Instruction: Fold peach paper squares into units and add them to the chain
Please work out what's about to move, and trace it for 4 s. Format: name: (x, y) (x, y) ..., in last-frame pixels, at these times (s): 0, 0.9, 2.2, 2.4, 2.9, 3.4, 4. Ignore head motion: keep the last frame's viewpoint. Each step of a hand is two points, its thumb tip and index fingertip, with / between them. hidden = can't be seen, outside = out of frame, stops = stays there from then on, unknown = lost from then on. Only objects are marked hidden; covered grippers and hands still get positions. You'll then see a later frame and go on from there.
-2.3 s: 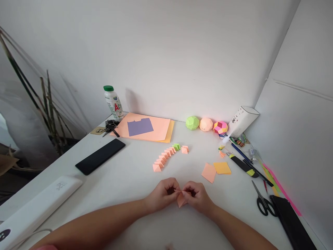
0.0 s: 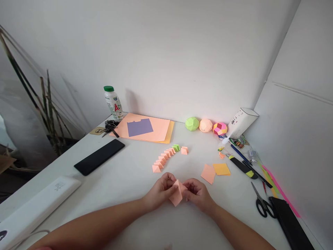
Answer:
left hand: (178, 184)/(175, 183) (180, 190)/(182, 188) (180, 192)/(182, 188) (181, 191)/(181, 189) (180, 190)/(179, 190) (179, 187)/(179, 192) (180, 189)/(184, 193)

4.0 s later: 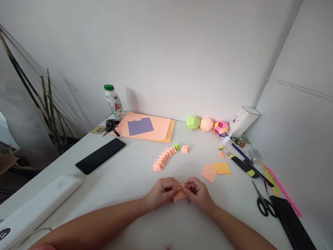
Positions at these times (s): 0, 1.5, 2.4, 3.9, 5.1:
left hand: (181, 188)/(185, 191) (180, 187)/(183, 191) (180, 188)/(181, 193) (181, 188)/(168, 195) (183, 187)/(181, 193)
right hand: (184, 189)/(184, 186) (183, 189)/(182, 197) (183, 189)/(180, 195) (185, 192)/(189, 197) (184, 193)/(181, 196)

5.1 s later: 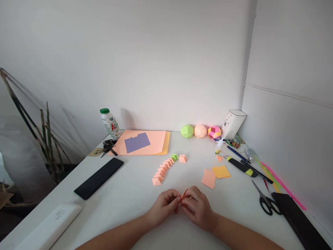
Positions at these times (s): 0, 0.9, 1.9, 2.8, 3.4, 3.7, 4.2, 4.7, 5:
left hand: (182, 197)/(181, 203) (179, 191)/(178, 196) (181, 198)/(180, 187) (183, 200)/(182, 195) stops
right hand: (185, 203)/(181, 207) (189, 197)/(186, 193) (185, 198)/(181, 192) (185, 199)/(181, 197) stops

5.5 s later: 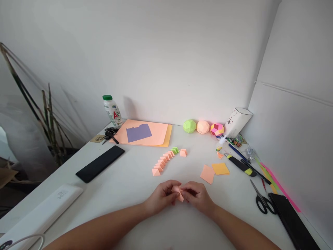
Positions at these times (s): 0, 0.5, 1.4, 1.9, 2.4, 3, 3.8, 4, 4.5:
left hand: (181, 193)/(182, 186) (180, 191)/(176, 191) (180, 190)/(181, 203) (180, 191)/(182, 198) (179, 192)/(185, 194) (179, 194)/(180, 198) (179, 194)/(168, 202) (179, 193)/(166, 203) (179, 187)/(179, 201)
right hand: (183, 192)/(180, 193) (181, 197)/(176, 195) (182, 191)/(182, 195) (181, 193)/(183, 198) (182, 193)/(183, 197) (181, 195)/(184, 200) (184, 196)/(185, 202) (184, 194)/(185, 201) (186, 194)/(181, 196)

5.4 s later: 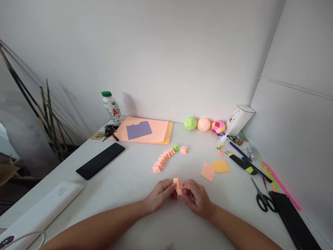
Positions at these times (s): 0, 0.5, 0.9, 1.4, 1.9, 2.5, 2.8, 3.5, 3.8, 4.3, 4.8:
left hand: (177, 183)/(175, 197) (177, 183)/(175, 198) (176, 182)/(175, 198) (181, 188)/(179, 201) (180, 187)/(179, 201) (179, 185)/(176, 195) (180, 186)/(175, 196) (180, 187)/(183, 197) (180, 189)/(185, 195) (179, 191)/(183, 196) (181, 191)/(176, 198)
right hand: (184, 195)/(182, 193) (186, 193)/(183, 192) (186, 193)/(182, 192) (185, 191)/(183, 193) (183, 196)/(180, 200) (183, 196)/(176, 196) (181, 197)/(176, 200) (184, 192)/(180, 195) (182, 188)/(183, 192) (181, 188)/(183, 191) (182, 193)/(186, 196)

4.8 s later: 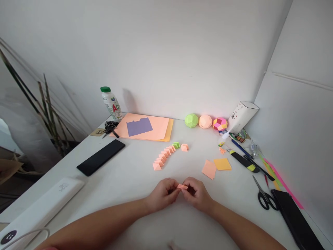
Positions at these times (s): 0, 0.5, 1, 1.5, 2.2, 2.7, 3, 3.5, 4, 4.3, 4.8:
left hand: (182, 188)/(177, 195) (181, 190)/(175, 196) (181, 187)/(173, 192) (180, 184)/(174, 189) (179, 181)/(182, 190) (181, 184)/(184, 193) (181, 188)/(182, 196) (180, 185)/(185, 181) (179, 188)/(187, 186) (176, 187)/(185, 184) (177, 181)/(182, 177)
right hand: (183, 190)/(187, 193) (186, 193)/(187, 195) (187, 191)/(189, 194) (186, 190)/(189, 187) (186, 190)/(183, 195) (183, 190)/(180, 192) (183, 190)/(181, 193) (184, 190)/(187, 191) (181, 189)/(184, 190) stops

